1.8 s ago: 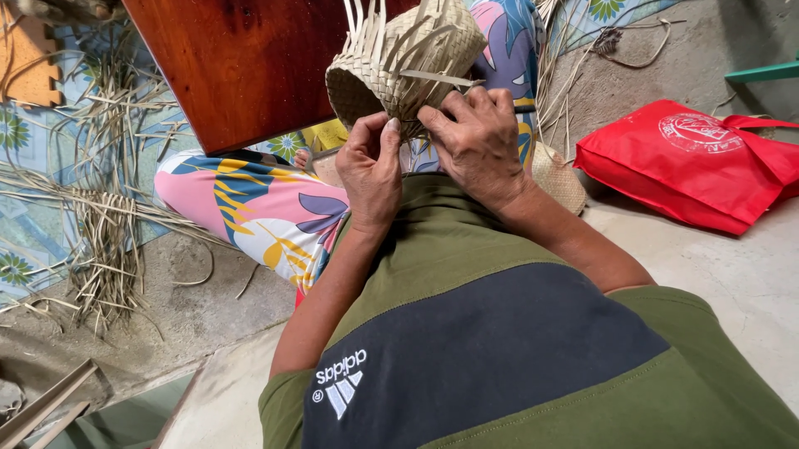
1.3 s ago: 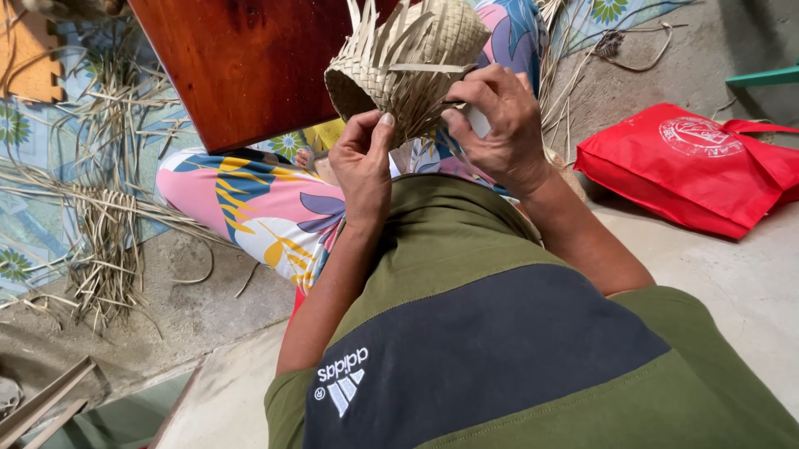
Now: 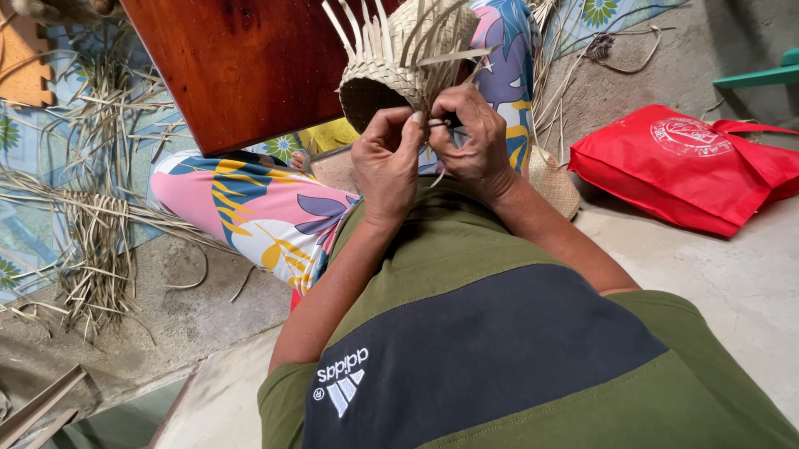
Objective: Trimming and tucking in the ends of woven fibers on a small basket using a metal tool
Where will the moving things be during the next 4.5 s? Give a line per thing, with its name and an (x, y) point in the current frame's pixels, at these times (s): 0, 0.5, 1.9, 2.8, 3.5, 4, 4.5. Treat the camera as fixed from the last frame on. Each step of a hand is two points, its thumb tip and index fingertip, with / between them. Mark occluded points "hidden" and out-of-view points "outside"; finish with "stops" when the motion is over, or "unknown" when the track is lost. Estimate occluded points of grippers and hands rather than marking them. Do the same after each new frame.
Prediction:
thin metal tool with black handle: (449, 121) (454, 133) (451, 147) (462, 111) (487, 108) stops
right hand: (434, 116)/(434, 116) (435, 112)/(432, 115) (416, 138)/(420, 140) (447, 106)/(448, 106) (449, 106)/(458, 114) stops

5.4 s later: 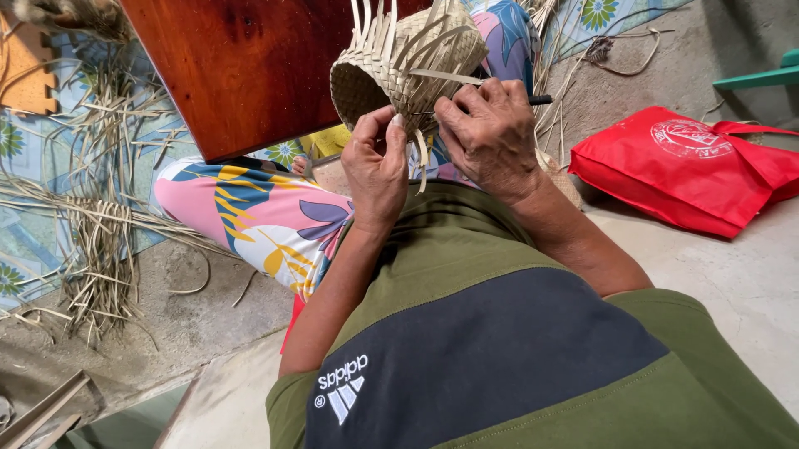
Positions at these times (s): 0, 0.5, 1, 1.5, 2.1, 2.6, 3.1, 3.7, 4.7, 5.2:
thin metal tool with black handle: (481, 107) (465, 116) (451, 119) (459, 139) (474, 129) (467, 136) (468, 132) (472, 119) (462, 135) (453, 141)
left hand: (397, 124)/(398, 113) (399, 129)/(407, 120) (409, 123)/(416, 117) (437, 125)/(440, 123) (435, 122)/(437, 121) (434, 126)/(437, 123) (432, 125)/(434, 125) (429, 125)/(431, 125) (418, 124)/(422, 121) (407, 114)/(416, 111)
right hand: (439, 109)/(445, 104) (433, 112)/(440, 117) (418, 121)/(424, 116) (454, 116)/(452, 117) (454, 107)/(453, 107) (458, 119)/(457, 111) (457, 117)/(452, 107) (456, 126)/(452, 114) (428, 127)/(439, 121) (424, 123)/(423, 122)

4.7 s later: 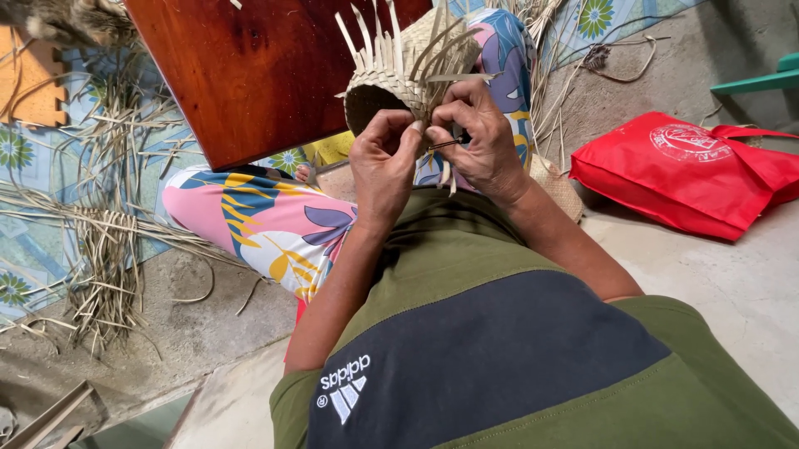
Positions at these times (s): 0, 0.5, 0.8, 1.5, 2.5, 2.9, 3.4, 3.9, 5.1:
small woven straw basket: (409, 75) (406, 74) (390, 105) (442, 148) (441, 139) (447, 140) (451, 136) (459, 135) (464, 134)
thin metal tool with black handle: (459, 140) (451, 146) (448, 110) (517, 123) (452, 136) (454, 139) (446, 136) (447, 137) (446, 146)
left hand: (416, 130)/(421, 127) (406, 120)/(414, 117) (403, 163)/(396, 103) (370, 129)/(393, 136) (386, 141)/(401, 146) (390, 142)/(402, 120) (375, 131)/(372, 128) (376, 119)/(368, 114) (397, 168)/(389, 161)
right hand: (426, 132)/(436, 127) (422, 128)/(421, 128) (412, 116)/(407, 113) (476, 119)/(471, 119) (458, 145)/(434, 136) (452, 144)/(432, 139) (439, 140)/(421, 141) (434, 140)/(420, 145) (448, 146)/(429, 149)

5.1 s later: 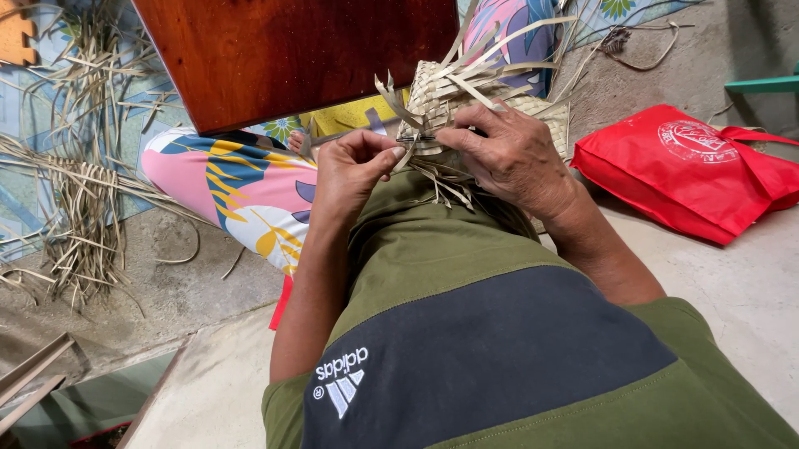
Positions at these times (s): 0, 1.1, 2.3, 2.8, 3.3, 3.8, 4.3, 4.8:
thin metal tool with black handle: (459, 135) (460, 130) (548, 114) (542, 120) (507, 107) (490, 113) (471, 126) (466, 126)
left hand: (402, 154)/(395, 145) (407, 146)/(397, 135) (413, 132)/(409, 132) (419, 135)/(417, 151) (407, 128)/(418, 136) (410, 132)/(426, 134) (413, 146)/(405, 129) (400, 139)/(394, 130)
right hand: (461, 135)/(441, 137) (467, 135)/(444, 134) (553, 113)/(529, 115) (542, 120)/(519, 115) (497, 109)/(480, 105) (485, 123)/(466, 117) (472, 135)/(449, 125) (460, 136)/(440, 123)

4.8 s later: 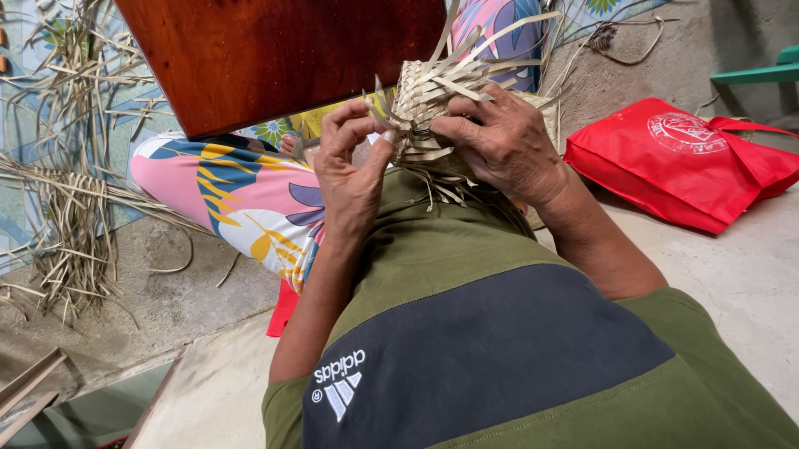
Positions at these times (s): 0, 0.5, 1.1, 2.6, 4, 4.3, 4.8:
left hand: (394, 139)/(388, 131) (391, 127)/(379, 120) (391, 157)/(388, 148) (396, 154)/(396, 144) (393, 150)/(393, 142) (389, 155)/(386, 144) (373, 136)/(377, 143)

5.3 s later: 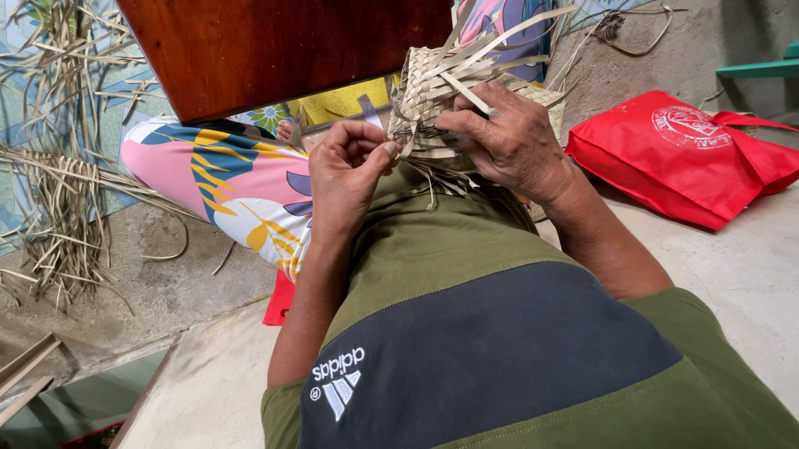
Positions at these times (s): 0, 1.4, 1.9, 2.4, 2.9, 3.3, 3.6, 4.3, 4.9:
small woven straw basket: (469, 110) (471, 109) (476, 110) (469, 107) (485, 105) stops
thin metal tool with black handle: (457, 122) (456, 123) (488, 121) (537, 96) (575, 111) (526, 98) (517, 101) (467, 112) (461, 122)
left hand: (392, 149)/(382, 139) (399, 140)/(393, 128) (410, 130)/(403, 125) (394, 109)/(408, 109) (419, 115)/(425, 106) (408, 114)/(421, 101) (408, 117)/(424, 110) (421, 131)/(419, 102) (401, 137)/(389, 130)
right hand: (458, 131)/(440, 119) (457, 134)/(441, 122) (470, 127)/(460, 120) (526, 96)/(518, 94) (553, 122)/(565, 114) (501, 101)/(493, 98) (492, 103)/(485, 101) (458, 116)/(447, 109) (452, 127)/(439, 118)

